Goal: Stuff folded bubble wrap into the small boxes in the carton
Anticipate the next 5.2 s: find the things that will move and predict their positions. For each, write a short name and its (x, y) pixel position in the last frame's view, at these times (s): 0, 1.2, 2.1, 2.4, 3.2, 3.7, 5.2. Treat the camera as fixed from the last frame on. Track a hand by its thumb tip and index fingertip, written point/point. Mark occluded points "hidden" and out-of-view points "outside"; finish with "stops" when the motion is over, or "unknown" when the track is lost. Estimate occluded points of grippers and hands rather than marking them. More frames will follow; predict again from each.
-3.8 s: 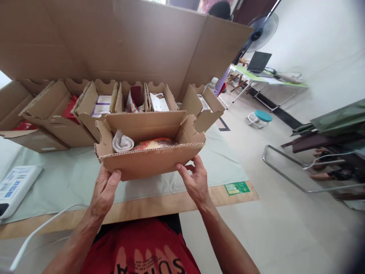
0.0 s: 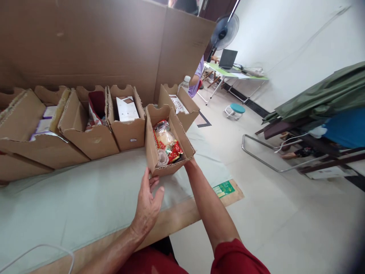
small cardboard box with red and yellow snack bag: (167, 142) (158, 118) (153, 111) stops
small cardboard box with white carton: (127, 118) (127, 118) (116, 152) (59, 244) (107, 168) (105, 158) (101, 154)
white product carton: (127, 109) (127, 109) (123, 145) (83, 223) (113, 162) (110, 151) (104, 148)
left hand: (159, 184)/(148, 168) (130, 176)/(127, 168) (100, 197)/(99, 184) (81, 222)/(85, 202) (63, 195)/(76, 181) (59, 178)/(77, 171) (32, 244)/(34, 227)

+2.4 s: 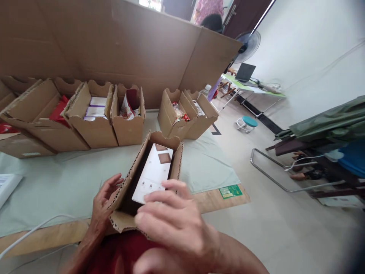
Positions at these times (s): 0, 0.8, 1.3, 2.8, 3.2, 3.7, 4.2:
small cardboard box with white carton: (148, 179) (144, 151) (142, 143) (139, 139) stops
bubble wrap sheet: hidden hidden hidden outside outside outside (105, 226)
white product carton: (154, 174) (146, 147) (144, 139) (141, 135) stops
left hand: (121, 188)/(119, 177) (109, 166)/(115, 158) (106, 152)/(115, 151) (78, 201)/(81, 188) (77, 200)/(80, 189) outside/(26, 197) (78, 202)/(75, 194)
right hand: (144, 233)/(142, 221) (168, 164)/(172, 153) (164, 160)/(168, 149) outside outside (59, 182)/(54, 192) (149, 199)/(143, 208)

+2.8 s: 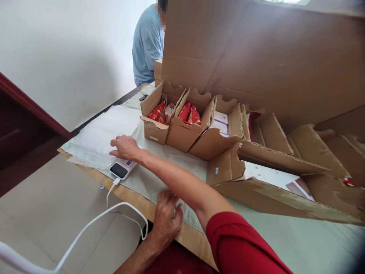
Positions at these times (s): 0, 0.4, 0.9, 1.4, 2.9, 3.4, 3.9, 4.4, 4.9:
bubble wrap sheet: (106, 137) (105, 137) (154, 181) outside (247, 260) (243, 249) (252, 252) (240, 246) (236, 244)
left hand: (177, 206)/(184, 196) (177, 205)/(184, 198) (139, 187)/(151, 179) (188, 215)/(173, 196) (202, 263)/(217, 254) (210, 227)/(203, 225) (211, 223)/(210, 206) (216, 233)/(220, 230) (203, 221)/(197, 218)
right hand: (111, 151)/(114, 149) (113, 142)/(113, 146) (191, 192)/(186, 199) outside outside outside/(277, 273) outside/(291, 271) outside/(255, 259) (267, 260)/(265, 258)

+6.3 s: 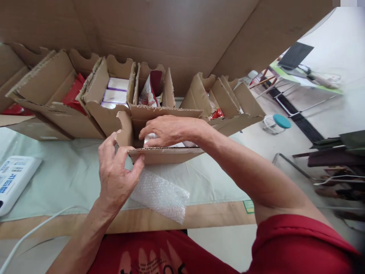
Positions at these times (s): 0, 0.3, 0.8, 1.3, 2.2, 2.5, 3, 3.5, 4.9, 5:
bubble wrap sheet: (160, 195) (160, 195) (155, 193) (156, 207) (151, 201) (152, 201) (151, 199) (149, 193) (154, 211) (160, 202)
left hand: (139, 154)/(135, 151) (137, 161)/(127, 140) (131, 197)/(132, 189) (137, 190)/(144, 184) (137, 218)/(139, 211) (136, 215)/(139, 204) (140, 229)/(146, 219) (141, 201)/(141, 194) (150, 215)/(154, 204) (146, 209)/(148, 192)
right hand: (146, 144)/(144, 143) (158, 136)/(151, 127) (186, 220)/(174, 212) (169, 243)/(162, 242) (161, 216)/(159, 199) (163, 221)/(164, 204) (160, 218)/(153, 215) (156, 213)/(150, 207) (166, 208)/(166, 205) (175, 200)/(177, 199)

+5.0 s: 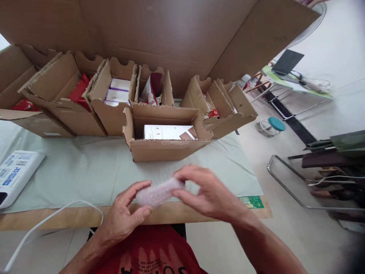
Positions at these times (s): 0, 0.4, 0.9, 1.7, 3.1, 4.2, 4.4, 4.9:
small cardboard box with white carton: (167, 136) (167, 136) (167, 136) (165, 136) (174, 145) (171, 159) (173, 154) (174, 147)
bubble wrap sheet: (160, 192) (141, 123) (139, 135) (140, 135) (139, 148) (143, 173) (151, 176) (169, 173)
white product carton: (170, 133) (170, 133) (170, 133) (170, 133) (178, 145) (176, 159) (178, 155) (180, 144)
left hand: (147, 200)/(149, 185) (139, 167)/(123, 146) (141, 164)/(128, 142) (142, 162)/(129, 142) (145, 166)/(135, 145) (144, 194)/(132, 170) (149, 202)/(141, 178) (161, 209)/(168, 186)
right hand: (174, 188)/(176, 187) (151, 115)/(153, 120) (145, 128)/(138, 137) (145, 125)/(138, 135) (198, 160)/(197, 156) (209, 168)/(201, 152) (211, 156)/(203, 140) (207, 134)/(204, 122)

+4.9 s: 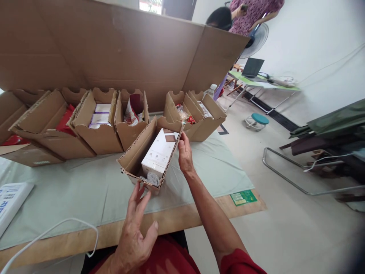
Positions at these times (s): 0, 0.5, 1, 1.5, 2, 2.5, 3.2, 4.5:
small cardboard box with white carton: (153, 155) (152, 151) (159, 150) (168, 142) (163, 123) (162, 117) stops
bubble wrap sheet: (152, 180) (154, 179) (167, 173) (173, 160) hidden hidden hidden hidden
small cardboard box with dark red pouch: (132, 116) (132, 116) (132, 116) (132, 116) (132, 116) (132, 116) (130, 120) (117, 174)
white product carton: (160, 151) (158, 149) (164, 145) (169, 138) (163, 116) (162, 113) stops
left hand: (149, 216)/(150, 192) (152, 219)/(154, 195) (164, 220)/(170, 194) (177, 203)/(180, 178) (178, 163)/(174, 144) (172, 164)/(170, 149) (120, 177)/(123, 175) (114, 214)/(98, 201)
right hand: (181, 139)/(179, 129) (178, 136)/(175, 127) (180, 135)/(173, 126) (188, 133)/(188, 118) (189, 129)/(185, 129) (188, 129)/(185, 120) (141, 129)/(137, 128) (158, 162)/(156, 148)

